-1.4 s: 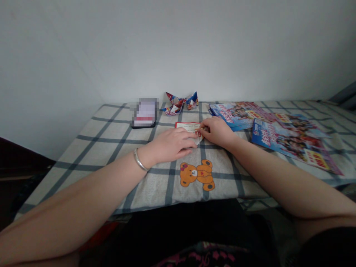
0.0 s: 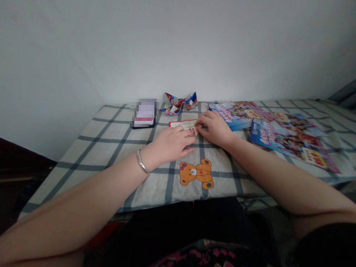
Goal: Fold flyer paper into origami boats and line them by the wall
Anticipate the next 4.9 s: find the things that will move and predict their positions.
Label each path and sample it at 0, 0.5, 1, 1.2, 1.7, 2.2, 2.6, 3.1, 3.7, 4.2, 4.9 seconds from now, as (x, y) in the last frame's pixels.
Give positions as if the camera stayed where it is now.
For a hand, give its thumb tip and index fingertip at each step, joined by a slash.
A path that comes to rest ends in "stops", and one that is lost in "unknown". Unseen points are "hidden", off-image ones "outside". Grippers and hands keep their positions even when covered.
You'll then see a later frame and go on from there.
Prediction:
left hand: (192, 149)/(191, 142) (190, 146)/(188, 138) (189, 146)/(188, 137) (189, 146)/(188, 138) (189, 146)/(188, 138) (189, 146)/(189, 138) (189, 145)/(189, 138) (189, 145)/(189, 138) (187, 144)/(188, 138) (186, 144)/(189, 140) (184, 141)/(186, 135)
right hand: (198, 128)/(195, 126) (196, 135)/(189, 135) (198, 134)/(191, 134) (198, 132)/(192, 132) (200, 129)/(194, 127) (202, 128)/(198, 120) (200, 130)/(196, 122) (197, 134)/(194, 127) (195, 133)/(193, 123) (196, 132)/(195, 116) (196, 131)/(188, 121)

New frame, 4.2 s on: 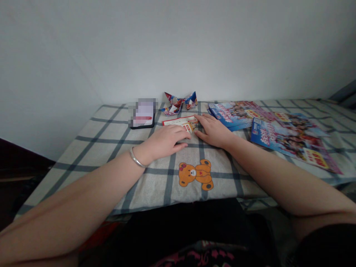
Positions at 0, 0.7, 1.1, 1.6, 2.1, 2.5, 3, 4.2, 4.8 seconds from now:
folded flyer paper: (182, 124) (182, 125) (180, 124) (177, 127) (178, 126) (180, 126) (179, 124) (186, 131) (186, 134)
left hand: (186, 145)/(189, 140) (184, 141)/(186, 135) (180, 137)/(186, 132) (177, 137)/(181, 135) (178, 138)/(182, 137) (173, 136)/(184, 135) (175, 136)/(183, 134) (176, 136)/(182, 137) (177, 138)/(183, 140)
right hand: (195, 132)/(194, 116) (195, 131)/(188, 121) (198, 130)/(190, 120) (200, 128)/(192, 119) (200, 128)/(193, 119) (200, 128)/(192, 120) (200, 129)/(192, 120) (195, 138)/(190, 136) (195, 143)/(188, 139)

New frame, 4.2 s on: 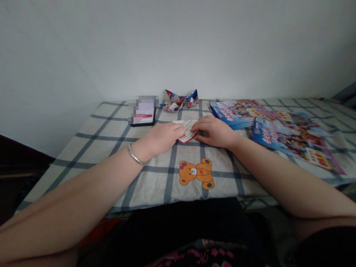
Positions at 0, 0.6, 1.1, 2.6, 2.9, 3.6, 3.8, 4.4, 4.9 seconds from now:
left hand: (177, 134)/(182, 136) (178, 137)/(184, 138) (179, 138)/(182, 138) (181, 137)/(183, 134) (186, 140)/(184, 139) (188, 142)/(186, 142) (188, 141)/(185, 141) (183, 137)/(181, 138) (186, 137)/(184, 134)
right hand: (196, 137)/(191, 134) (195, 141)/(189, 138) (195, 141)/(189, 138) (196, 133)/(195, 134) (195, 137)/(196, 137) (193, 142)/(197, 140) (193, 143)/(197, 140) (192, 144)/(193, 137) (195, 136)/(197, 136)

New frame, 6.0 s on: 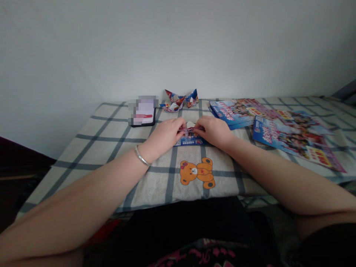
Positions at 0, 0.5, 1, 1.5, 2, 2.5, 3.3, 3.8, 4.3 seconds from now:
left hand: (183, 133)/(183, 130) (187, 133)/(189, 131) (188, 138)/(191, 136) (188, 139)/(189, 137) (183, 139)/(179, 139) (182, 138)/(174, 139) (183, 136)/(175, 138) (184, 136)/(181, 125) (185, 135)/(184, 125)
right hand: (194, 130)/(197, 131) (195, 129)/(197, 129) (197, 128)/(196, 127) (200, 134)/(196, 135) (208, 131)/(206, 132) (215, 129)/(213, 129) (211, 126)/(215, 126) (201, 130)/(203, 126) (201, 130)/(201, 125)

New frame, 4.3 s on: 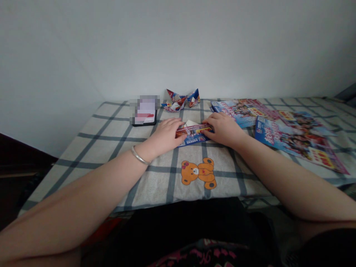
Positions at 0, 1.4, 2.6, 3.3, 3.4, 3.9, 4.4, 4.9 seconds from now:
folded flyer paper: (193, 133) (194, 123) (193, 131) stops
left hand: (186, 135)/(185, 124) (180, 121)/(185, 123) (192, 145)/(198, 144) (193, 147)/(199, 141) (193, 147)/(200, 141) (197, 150)/(202, 138) (197, 150)/(200, 138) (195, 150)/(198, 142)
right hand: (202, 130)/(202, 125) (207, 121)/(206, 122) (204, 136)/(203, 138) (201, 136)/(205, 134) (202, 136)/(205, 133) (202, 133)/(204, 130) (204, 135)/(201, 126) (207, 133)/(202, 125)

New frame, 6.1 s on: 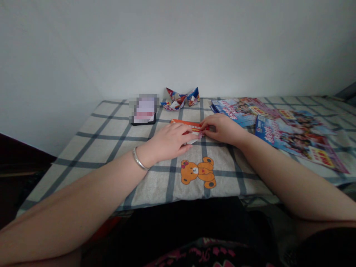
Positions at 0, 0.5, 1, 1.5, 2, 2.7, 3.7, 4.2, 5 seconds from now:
folded flyer paper: (192, 129) (190, 127) (191, 126) (192, 125) (196, 129) (196, 136) (194, 132) stops
left hand: (191, 146)/(197, 137) (186, 141)/(198, 134) (180, 130)/(186, 131) (177, 124)/(183, 125) (188, 139)/(196, 132) (183, 135)/(186, 139) (190, 141)/(185, 140) (188, 136)/(185, 137) (187, 135)/(188, 130)
right hand: (204, 131)/(201, 132) (200, 134)/(198, 128) (201, 139)/(196, 131) (202, 145)/(195, 130) (206, 134)/(201, 132) (205, 136)/(198, 135) (203, 140)/(198, 139) (201, 130)/(200, 129) (205, 129)/(204, 127)

